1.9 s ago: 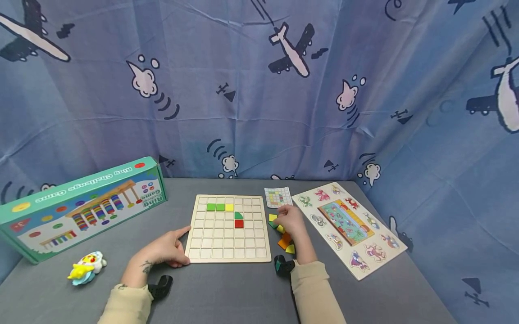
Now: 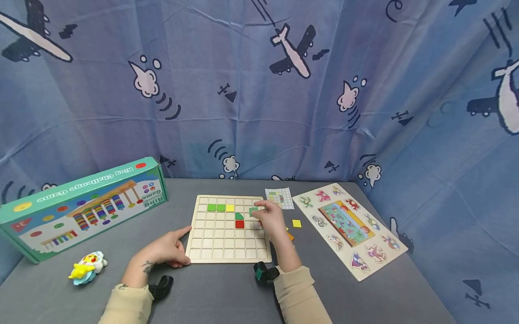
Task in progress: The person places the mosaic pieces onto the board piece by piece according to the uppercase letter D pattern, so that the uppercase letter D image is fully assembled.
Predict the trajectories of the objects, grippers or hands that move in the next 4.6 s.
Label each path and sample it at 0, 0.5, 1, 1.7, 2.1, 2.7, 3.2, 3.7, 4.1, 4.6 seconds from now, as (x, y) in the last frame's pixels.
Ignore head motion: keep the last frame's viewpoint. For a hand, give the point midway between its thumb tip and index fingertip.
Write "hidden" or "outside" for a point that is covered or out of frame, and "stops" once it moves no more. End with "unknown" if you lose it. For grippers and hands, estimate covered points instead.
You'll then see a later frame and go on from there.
green quarter-circle tile: (254, 211) (241, 220) (241, 232) stops
right hand: (262, 208) (252, 220) (250, 229) (249, 230) (249, 229) (261, 220) (280, 216) (298, 234) (300, 246) (300, 249)

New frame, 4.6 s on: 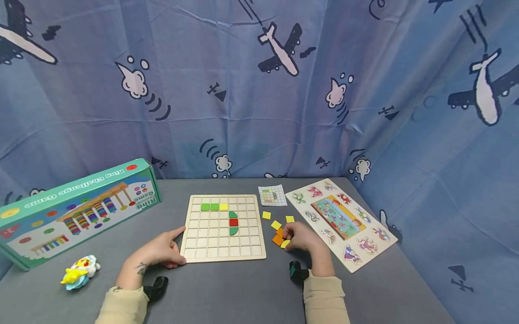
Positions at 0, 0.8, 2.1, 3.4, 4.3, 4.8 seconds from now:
yellow quarter-circle tile: (285, 244) (279, 217) (238, 211) (222, 241) stops
right hand: (294, 244) (282, 213) (249, 207) (234, 239) (237, 240) (238, 228)

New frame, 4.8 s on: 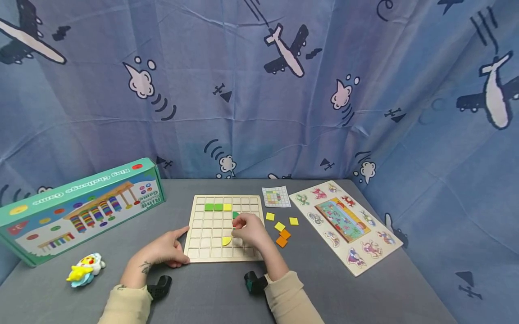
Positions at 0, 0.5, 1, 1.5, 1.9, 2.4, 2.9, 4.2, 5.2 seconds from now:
orange square tile: (281, 241) (281, 241) (281, 241) (281, 241) (280, 243) (280, 244) (270, 225) (218, 231) (215, 241)
right hand: (242, 229) (270, 210) (294, 218) (291, 237) (289, 243) (289, 246) (279, 228) (227, 232) (226, 237)

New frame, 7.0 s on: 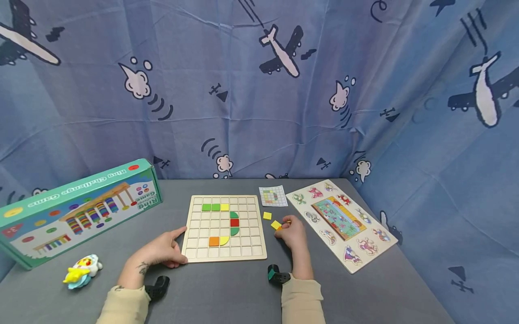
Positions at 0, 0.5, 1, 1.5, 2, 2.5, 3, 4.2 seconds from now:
orange square tile: (284, 227) (257, 219) (222, 227) (205, 237) (202, 241) stops
right hand: (287, 227) (263, 216) (228, 224) (210, 236) (209, 240) (208, 241) (230, 218) (285, 221)

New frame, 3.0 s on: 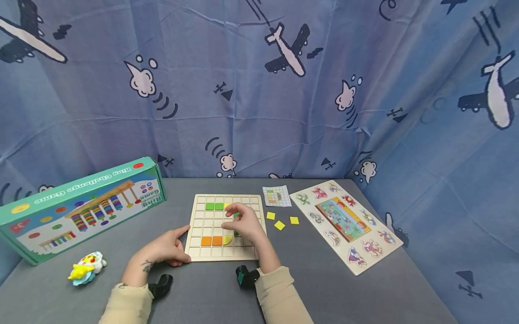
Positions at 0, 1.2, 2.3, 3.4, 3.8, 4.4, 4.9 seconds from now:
yellow square tile: (280, 225) (279, 223) (250, 211) (208, 228) stops
right hand: (233, 217) (289, 221) (258, 210) (216, 227) (215, 230) (217, 220) (256, 197)

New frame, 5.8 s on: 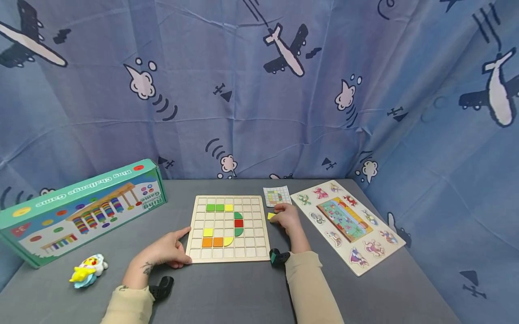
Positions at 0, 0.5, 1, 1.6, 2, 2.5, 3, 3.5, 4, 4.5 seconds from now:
yellow square tile: (271, 216) (269, 215) (245, 194) (208, 211) (209, 222) stops
yellow square tile: (295, 221) (295, 221) (295, 221) (295, 221) (295, 221) (295, 221) (295, 221) (295, 221) (295, 221) (280, 212)
right hand: (281, 214) (279, 214) (255, 195) (219, 210) (219, 222) (220, 213) (273, 199) (301, 209) (304, 219) (289, 211)

